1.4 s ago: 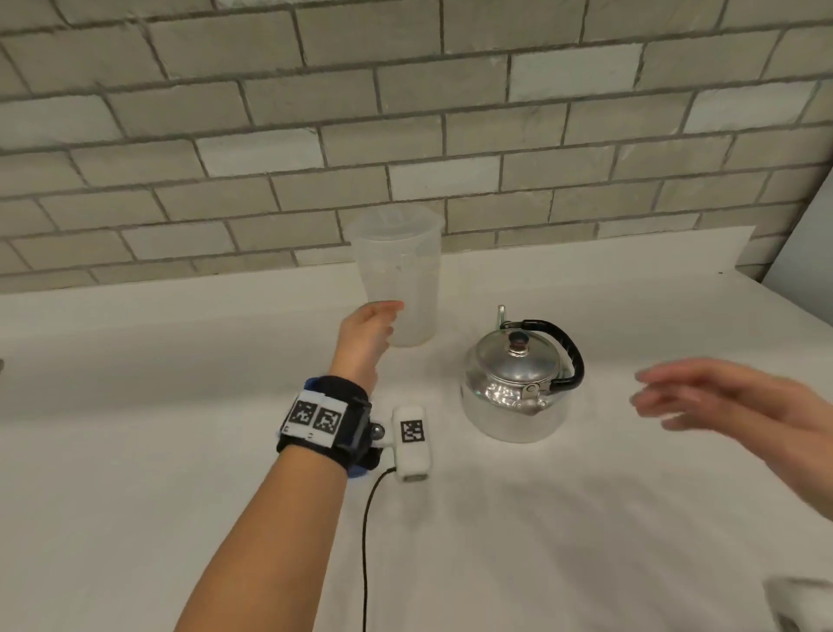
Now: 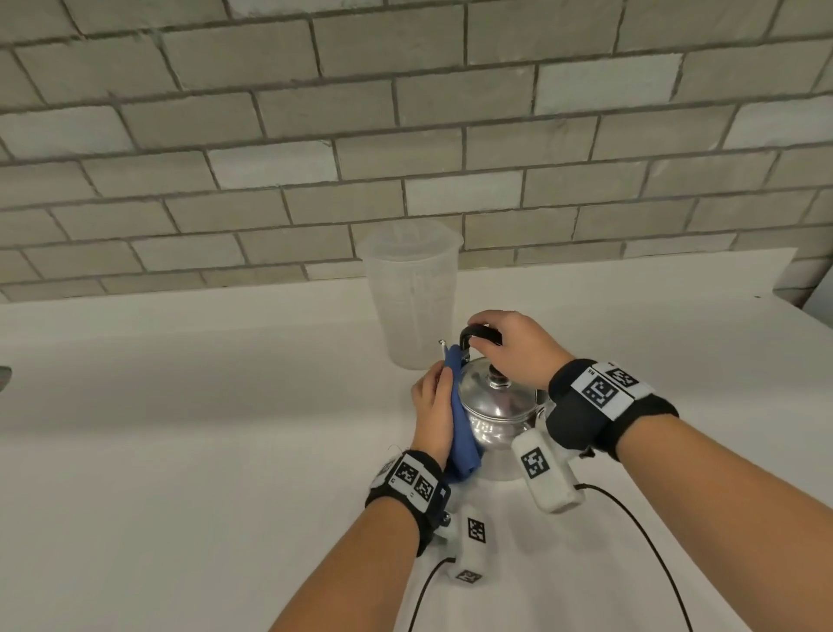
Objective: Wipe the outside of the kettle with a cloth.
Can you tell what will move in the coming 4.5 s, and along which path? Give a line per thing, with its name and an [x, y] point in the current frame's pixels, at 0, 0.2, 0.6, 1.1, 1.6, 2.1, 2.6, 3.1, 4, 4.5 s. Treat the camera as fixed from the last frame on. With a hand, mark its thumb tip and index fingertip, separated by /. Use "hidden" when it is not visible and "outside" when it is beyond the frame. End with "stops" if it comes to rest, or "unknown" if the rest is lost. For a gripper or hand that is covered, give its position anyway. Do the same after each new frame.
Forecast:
silver kettle with black handle: [500, 408] [487, 401] [488, 410] [468, 415] [468, 424] [455, 406] [466, 409] [470, 424] [461, 411] [465, 386]
blue cloth: [461, 424] [459, 430] [455, 432] [444, 438] [428, 445] [443, 451] [455, 454] [438, 439] [388, 442] [439, 391]
left hand: [450, 365]/[449, 361] [442, 373]/[447, 363] [429, 375]/[441, 368] [422, 382]/[433, 382] [413, 389]/[436, 392] [388, 406]/[382, 393] [416, 402]/[400, 393] [413, 390]/[417, 381] [344, 425]/[345, 420] [472, 402]/[425, 376]
right hand: [474, 336]/[466, 322] [479, 325]/[474, 323] [502, 351]/[467, 342] [448, 362]/[446, 342] [415, 383]/[444, 354] [413, 346]/[445, 348] [479, 339]/[451, 316] [507, 353]/[481, 360] [463, 356]/[470, 349] [457, 344]/[466, 348]

